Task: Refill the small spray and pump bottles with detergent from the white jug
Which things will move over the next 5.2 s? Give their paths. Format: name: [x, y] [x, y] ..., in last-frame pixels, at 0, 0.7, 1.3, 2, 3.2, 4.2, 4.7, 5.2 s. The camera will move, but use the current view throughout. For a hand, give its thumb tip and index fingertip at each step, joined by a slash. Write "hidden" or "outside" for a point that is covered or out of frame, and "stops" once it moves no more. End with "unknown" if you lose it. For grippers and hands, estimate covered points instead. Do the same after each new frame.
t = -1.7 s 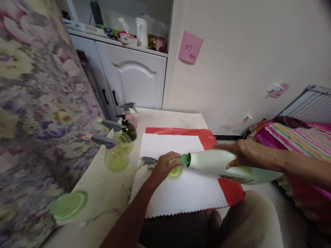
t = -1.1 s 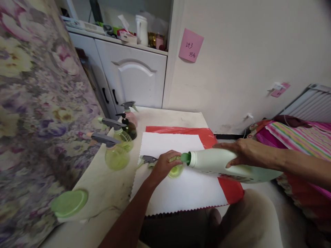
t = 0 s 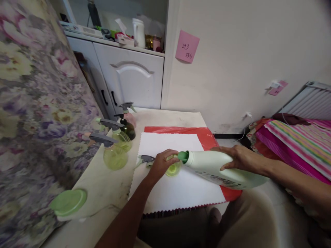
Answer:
white detergent jug: [223, 169] [211, 142] [196, 141] stops
grey spray head with pale green trigger: [145, 159] [145, 159] [145, 159] [148, 160] [156, 121] [171, 141] [168, 148] [165, 148]
left hand: [179, 159]/[181, 155] [172, 152]/[177, 150] [171, 152]/[177, 153] [146, 160]/[147, 159] [173, 136]/[162, 130] [184, 148]/[176, 143] [179, 156]/[172, 150] [176, 156]/[170, 151]
right hand: [221, 167]/[211, 150] [220, 141]/[224, 129] [203, 143]/[210, 133] [217, 159]/[216, 150] [203, 182]/[196, 178] [200, 184]/[193, 179] [189, 181]/[188, 163] [169, 178]/[172, 155]

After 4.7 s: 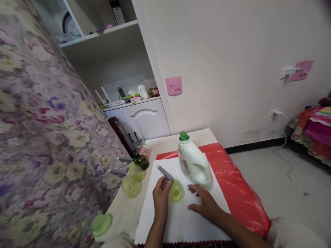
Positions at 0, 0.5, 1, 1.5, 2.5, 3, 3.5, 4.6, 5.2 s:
round yellow-green bottle: [176, 191] [175, 191] [188, 206] [194, 217] [196, 219] [197, 219] [202, 226] [197, 228] [200, 229]
grey spray head with pale green trigger: [165, 174] [164, 174] [170, 182] [173, 191] [177, 195] [176, 194] [175, 191] [174, 194] [179, 197]
left hand: [172, 181]/[168, 175] [170, 181]/[167, 176] [180, 191]/[176, 184] [184, 203]/[181, 194] [188, 207]/[184, 198] [187, 206]/[184, 197] [185, 206]/[185, 195] [182, 206]/[183, 196] [186, 211]/[189, 201]
right hand: [191, 208]/[188, 187] [174, 204]/[175, 179] [188, 223]/[186, 190] [196, 238]/[191, 199] [198, 241]/[193, 200] [198, 240]/[195, 202] [208, 221]/[196, 208] [203, 210]/[186, 212] [202, 203]/[188, 208]

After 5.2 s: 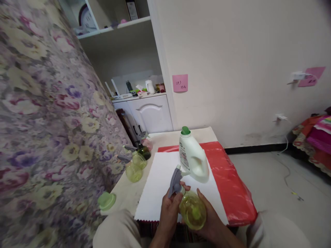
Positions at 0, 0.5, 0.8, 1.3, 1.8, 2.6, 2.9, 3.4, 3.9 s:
grey spray head with pale green trigger: [176, 181] [168, 178] [176, 181] [174, 182] [180, 185] [180, 178] [183, 176] [181, 181] [185, 182]
left hand: [181, 192]/[185, 185] [174, 188]/[178, 181] [181, 193]/[184, 184] [179, 193]/[182, 185] [182, 198]/[184, 187] [183, 190]/[184, 180] [176, 187]/[181, 177] [187, 192]/[190, 186] [194, 223]/[188, 188]
right hand: [196, 189]/[183, 192] [194, 201]/[183, 201] [196, 188]/[180, 198] [198, 187]/[181, 196] [194, 186]/[179, 197] [195, 187]/[186, 211] [196, 187]/[183, 214] [193, 191]/[188, 219] unknown

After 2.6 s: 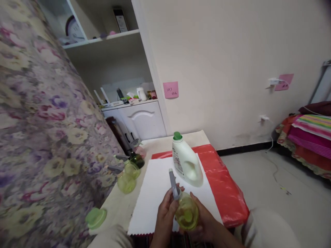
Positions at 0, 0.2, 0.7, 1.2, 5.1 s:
round yellow-green bottle: [187, 211] [188, 211] [188, 217] [186, 219] [206, 146]
grey spray head with pale green trigger: [174, 185] [178, 182] [175, 187] [178, 189] [203, 134]
left hand: [177, 197]/[178, 186] [169, 194]/[175, 184] [181, 198]/[184, 192] [189, 231]/[182, 195] unknown
right hand: [190, 193]/[181, 219] [191, 193]/[179, 222] [188, 197]/[184, 227] unknown

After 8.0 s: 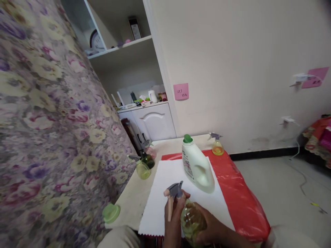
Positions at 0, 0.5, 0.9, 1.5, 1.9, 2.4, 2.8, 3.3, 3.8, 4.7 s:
ribbed yellow-green bottle: [193, 223] [194, 225] [196, 226] [196, 227] [195, 227] [195, 226] [192, 217] [192, 211] [193, 208] [178, 190]
grey spray head with peach trigger: [175, 192] [182, 191] [182, 187] [180, 185] [177, 188] [177, 187] [160, 182] [145, 180] [139, 182] [150, 178]
left hand: [183, 197]/[186, 195] [184, 197]/[185, 194] [184, 198]/[187, 192] [183, 198]/[186, 193] [181, 197]/[185, 192] [180, 198]/[184, 190] [168, 187]/[168, 179] [152, 184]/[150, 177] [145, 185]/[143, 178] [154, 181]/[153, 183]
right hand: outside/[185, 211] outside/[187, 213] outside/[185, 213] outside/[185, 212] outside/[186, 214] outside/[188, 215] outside/[188, 209] [194, 236]/[192, 197] [192, 231]/[191, 196] [172, 201]/[181, 181]

